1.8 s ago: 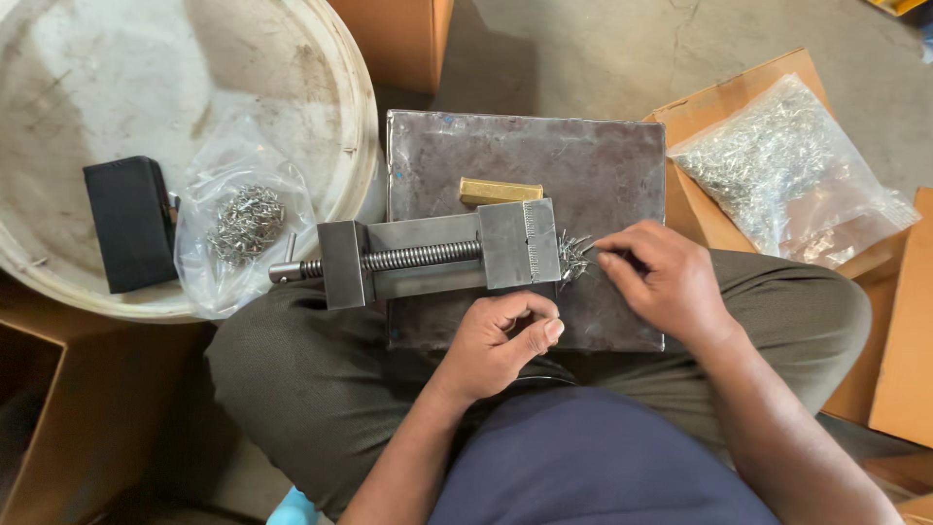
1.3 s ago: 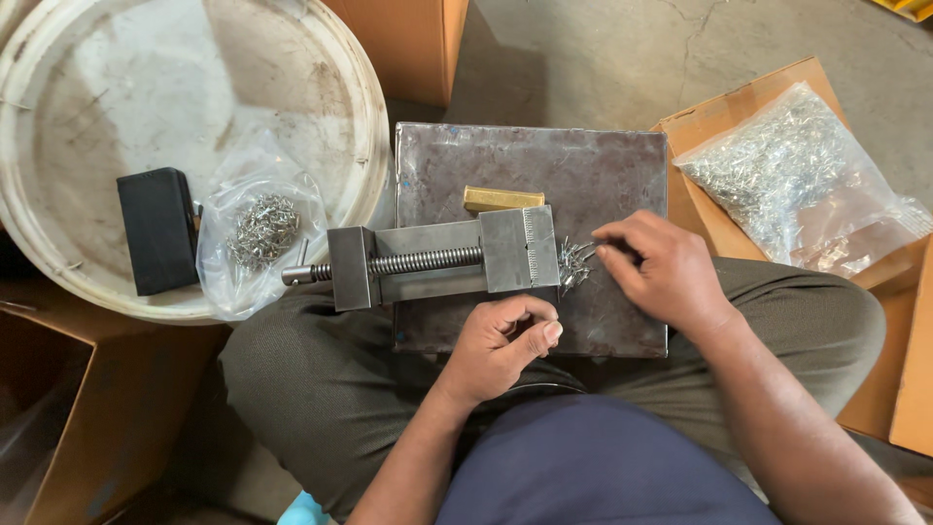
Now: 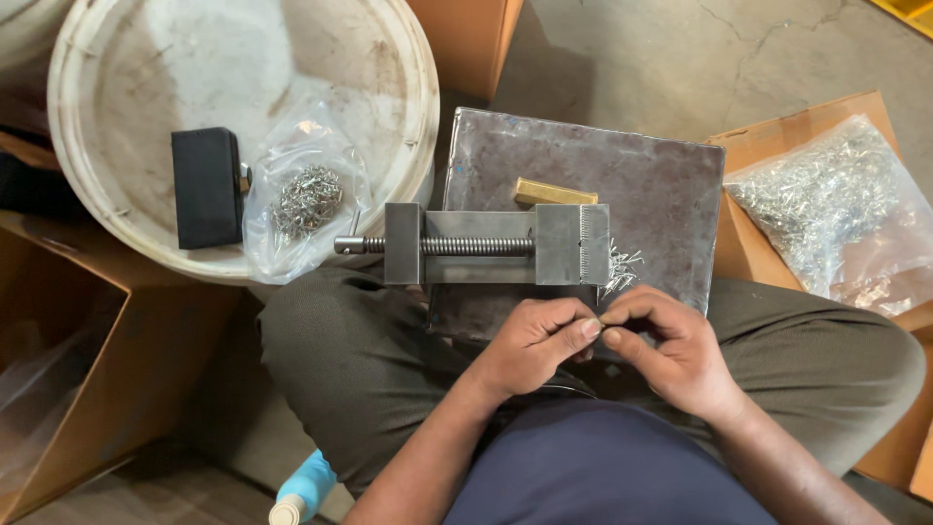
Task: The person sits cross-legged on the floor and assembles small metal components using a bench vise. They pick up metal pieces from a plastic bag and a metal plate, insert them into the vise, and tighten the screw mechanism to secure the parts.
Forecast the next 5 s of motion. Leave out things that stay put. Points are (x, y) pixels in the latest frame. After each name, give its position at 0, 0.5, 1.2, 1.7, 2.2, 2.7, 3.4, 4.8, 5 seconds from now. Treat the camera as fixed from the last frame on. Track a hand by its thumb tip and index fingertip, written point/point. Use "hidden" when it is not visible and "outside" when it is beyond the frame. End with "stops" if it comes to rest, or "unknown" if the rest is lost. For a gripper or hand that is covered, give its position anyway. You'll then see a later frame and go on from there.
small metal pin: (601, 325) (597, 281) (590, 280) hidden hidden hidden hidden hidden hidden
small metal pin: hidden hidden hidden hidden hidden (644, 288) (613, 325) (616, 306) (600, 287)
left hand: (594, 325)/(596, 341) (598, 336)/(603, 308) (600, 339)/(607, 308) (602, 333)/(598, 322) (604, 334)/(599, 323) (610, 335)/(603, 324) (624, 362)/(617, 338) (615, 343)/(615, 327) (610, 337)/(616, 306)
right hand: (614, 340)/(614, 327) (613, 283)/(619, 274) (606, 288)/(607, 270) (670, 276)/(671, 265) (640, 287)/(641, 279) (649, 295)/(651, 289) (622, 321)/(620, 318) (632, 308)/(637, 300) (616, 293)/(621, 283)

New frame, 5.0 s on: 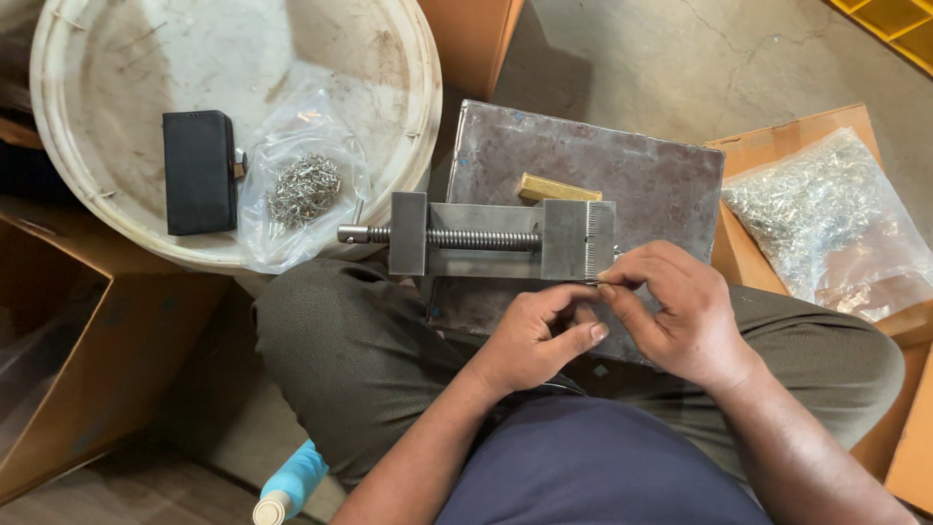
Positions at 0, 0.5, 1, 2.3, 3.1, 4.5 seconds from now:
left hand: (600, 331)/(606, 302) (601, 331)/(608, 300) (601, 332)/(608, 300) (602, 341)/(604, 298) (594, 342)/(600, 290) (601, 353)/(595, 334)
right hand: (609, 288)/(614, 278) (605, 283)/(611, 273) (604, 286)/(611, 274) (638, 294)/(639, 282) (645, 266)/(647, 251) (633, 254)/(641, 253)

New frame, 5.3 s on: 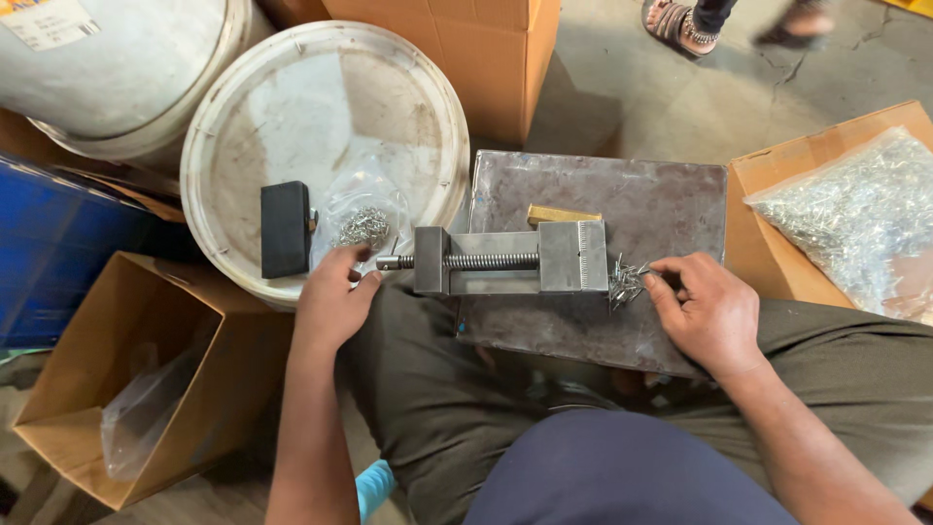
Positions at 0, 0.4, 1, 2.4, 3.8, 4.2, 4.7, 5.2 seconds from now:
steel vise with screw handle: (507, 261) (518, 261) (496, 260) (496, 275) stops
left hand: (377, 271)/(362, 241) (368, 248)/(360, 237) (384, 235)/(400, 247) (413, 231)/(394, 256) (399, 213)/(392, 229) (382, 212)/(378, 236) (379, 209)/(368, 234) (386, 213)/(371, 235)
right hand: (647, 277)/(656, 269) (646, 281)/(656, 278) (640, 290)/(646, 284) (498, 330)/(480, 247) (497, 319)/(473, 254) (494, 309)/(480, 240) (494, 303)/(483, 234) (525, 218)/(524, 192)

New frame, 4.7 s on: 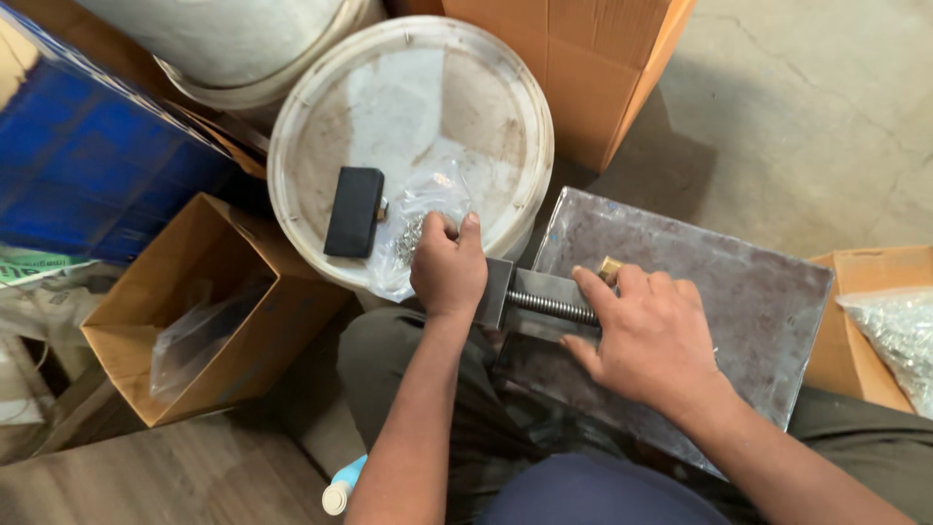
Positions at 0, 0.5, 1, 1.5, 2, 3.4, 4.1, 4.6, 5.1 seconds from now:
brass hexagonal bar: (614, 273) (614, 273) (655, 259) (743, 295) (750, 302) hidden hidden hidden hidden
left hand: (475, 215)/(457, 236) (480, 221)/(459, 237) (484, 232)/(452, 222) (671, 377)/(618, 278) (672, 378)/(610, 280) (679, 383)/(614, 284) (676, 380)/(613, 282) (673, 378)/(611, 280) (667, 378)/(611, 279)
right hand: (571, 340)/(578, 269) (624, 262)/(627, 234) (637, 260)/(637, 232) (770, 262)/(753, 260) (830, 256)/(786, 267) (723, 272)/(706, 316) (716, 291)/(701, 336) (707, 335)/(692, 373) (703, 352)/(694, 387)

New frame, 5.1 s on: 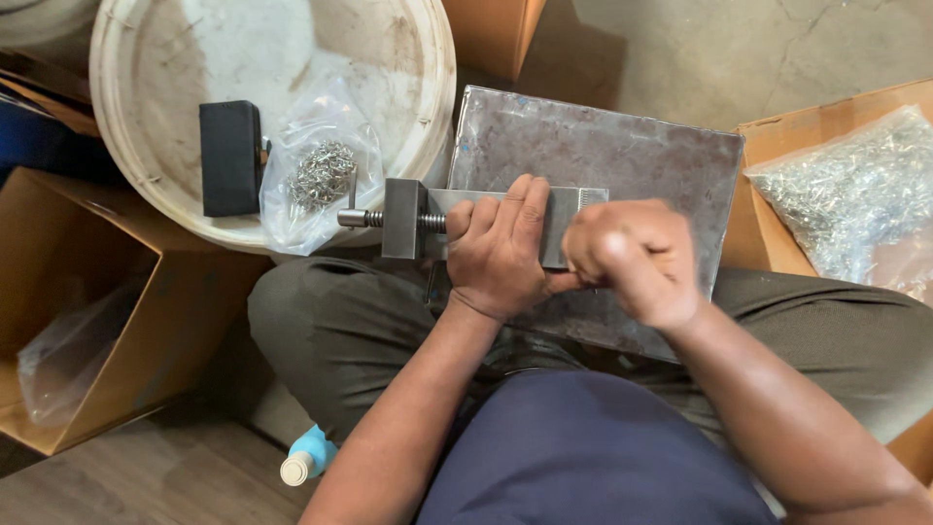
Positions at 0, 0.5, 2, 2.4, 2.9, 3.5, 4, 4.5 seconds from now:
brass hexagonal bar: hidden hidden hidden hidden hidden (513, 171) (544, 177) (544, 177)
steel vise with screw handle: (493, 226) (490, 226) (485, 224) (485, 226) (483, 229) (477, 226) (470, 222) (470, 222)
left hand: (603, 273)/(535, 179) (596, 265)/(537, 178) (601, 276)/(526, 179) (600, 277)/(527, 183) (601, 281)/(527, 185) (593, 280)/(524, 181) (591, 264)/(532, 178) (573, 192)/(594, 123)
right hand: (631, 233)/(627, 275) (616, 244)/(610, 279) (616, 160)/(605, 208) (624, 141)/(608, 188) (616, 134)/(592, 174) (511, 174)/(507, 152) (544, 147)/(539, 136) (553, 153)/(554, 140)

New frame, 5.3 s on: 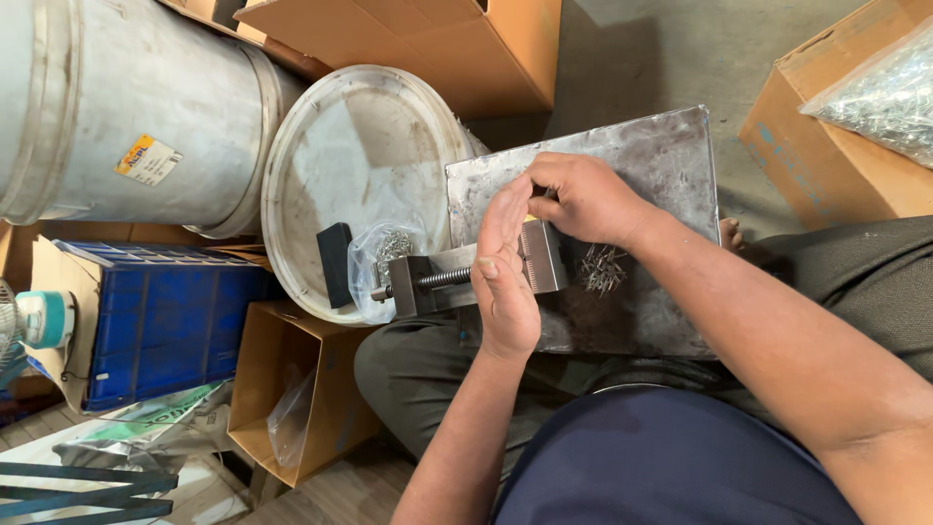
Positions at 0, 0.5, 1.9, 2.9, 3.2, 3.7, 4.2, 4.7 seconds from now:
brass hexagonal bar: (532, 217) hidden (585, 183) (510, 261) (506, 236) (535, 143) (548, 198) (492, 215)
left hand: (486, 264)/(512, 186) (480, 265)/(513, 192) (436, 263)/(454, 188) (430, 279)/(451, 197) (433, 278)/(446, 198) (445, 280)/(447, 207) (349, 290)/(345, 276) (369, 255)/(378, 240)
right hand: (527, 208)/(528, 192) (537, 218)/(530, 192) (574, 211)/(574, 156) (510, 278)/(500, 244) (498, 256)/(486, 220) (518, 150)/(518, 119) (528, 212)/(527, 179) (491, 325)/(467, 244)

